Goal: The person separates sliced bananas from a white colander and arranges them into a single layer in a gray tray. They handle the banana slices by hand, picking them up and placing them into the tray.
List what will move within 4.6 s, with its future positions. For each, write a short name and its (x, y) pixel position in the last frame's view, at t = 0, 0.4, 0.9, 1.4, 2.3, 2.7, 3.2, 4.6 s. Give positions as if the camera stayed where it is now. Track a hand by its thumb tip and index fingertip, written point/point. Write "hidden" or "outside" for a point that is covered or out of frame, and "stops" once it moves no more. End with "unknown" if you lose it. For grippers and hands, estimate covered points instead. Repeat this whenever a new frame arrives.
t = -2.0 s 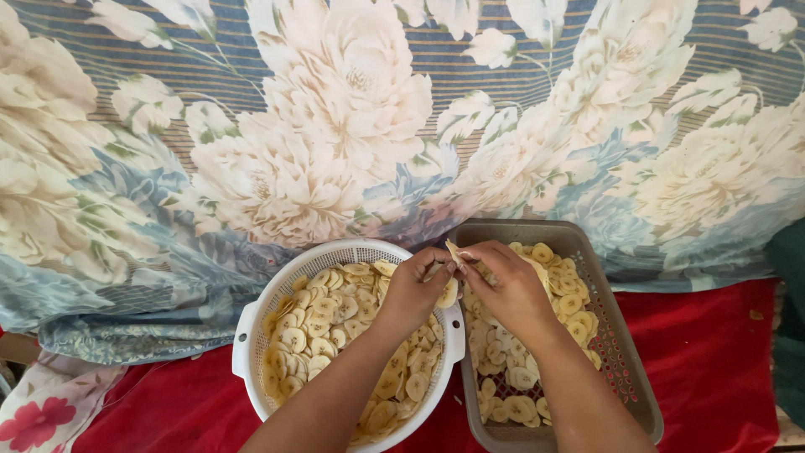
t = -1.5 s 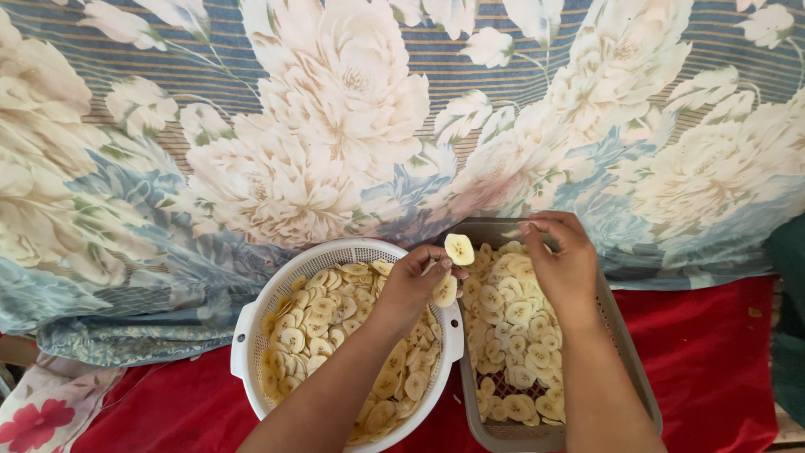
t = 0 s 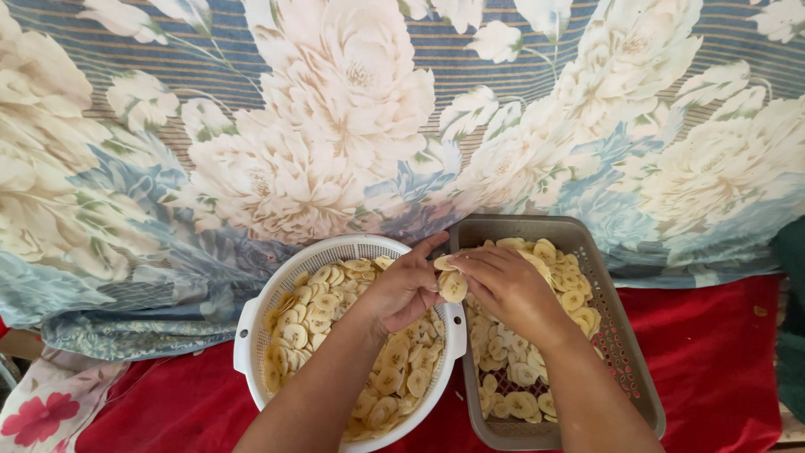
small bunch of banana slices: (452, 282) (451, 270) (451, 261) (456, 254) (456, 257) (493, 257) hidden hidden
left hand: (441, 277)/(445, 236) (442, 273)/(439, 223) (444, 277)/(438, 213) (444, 261)/(436, 221) (443, 256)/(441, 235) (453, 255)/(458, 233) (339, 275)/(360, 260) (446, 268)/(455, 246)
right hand: (465, 280)/(453, 260) (501, 248)/(497, 226) (473, 265)/(471, 254) (477, 267)/(475, 249) (555, 220)/(560, 215) (502, 249)/(495, 239) (554, 224)/(550, 226) (467, 273)/(459, 254)

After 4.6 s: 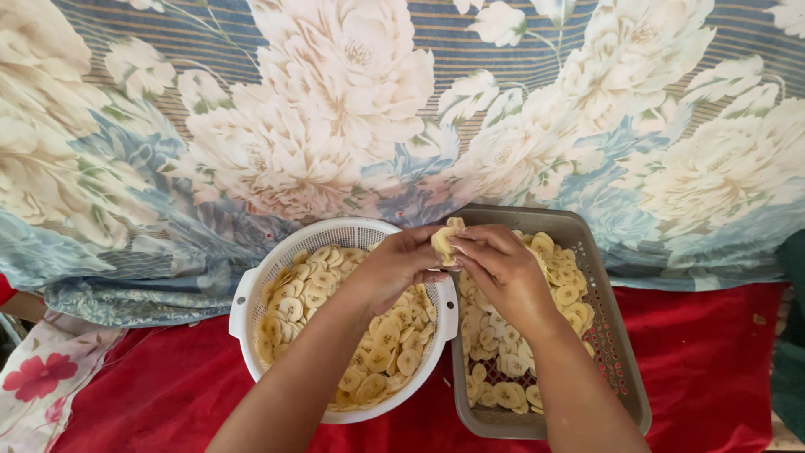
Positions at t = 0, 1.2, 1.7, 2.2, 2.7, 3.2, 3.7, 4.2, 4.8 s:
left hand: (440, 254)/(451, 233) (442, 251)/(459, 242) (443, 252)/(459, 244) (449, 252)/(458, 236) (453, 255)/(448, 232) (463, 270)/(455, 235) (459, 271)/(452, 230) (459, 263)/(447, 227) (456, 259)/(451, 227)
right hand: (459, 259)/(452, 240) (458, 257)/(451, 234) (466, 253)/(457, 231) (526, 223)/(524, 210) (498, 238)/(497, 220) (469, 255)/(468, 252) (490, 241)/(489, 236) (517, 233)/(518, 220) (498, 250)/(494, 239)

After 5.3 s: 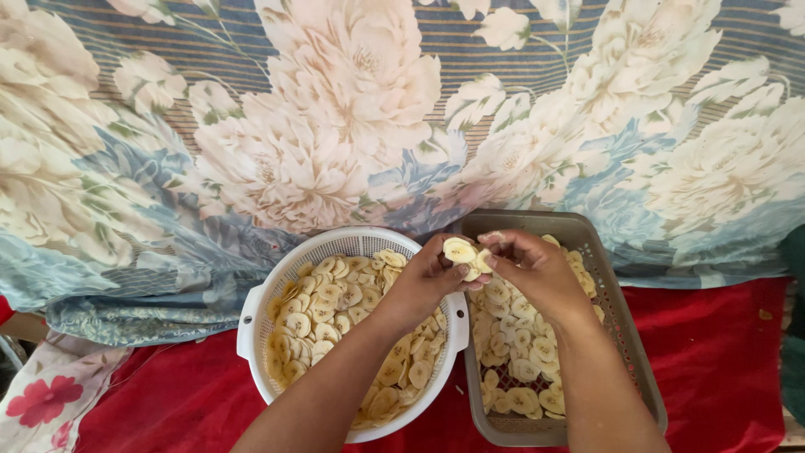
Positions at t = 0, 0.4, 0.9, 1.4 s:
left hand: (467, 267)/(472, 242) (449, 253)/(467, 234) (450, 250)/(472, 245) (463, 258)/(480, 262)
right hand: (490, 259)/(484, 238) (518, 239)/(522, 230) (480, 262)/(474, 247) (500, 251)/(500, 238)

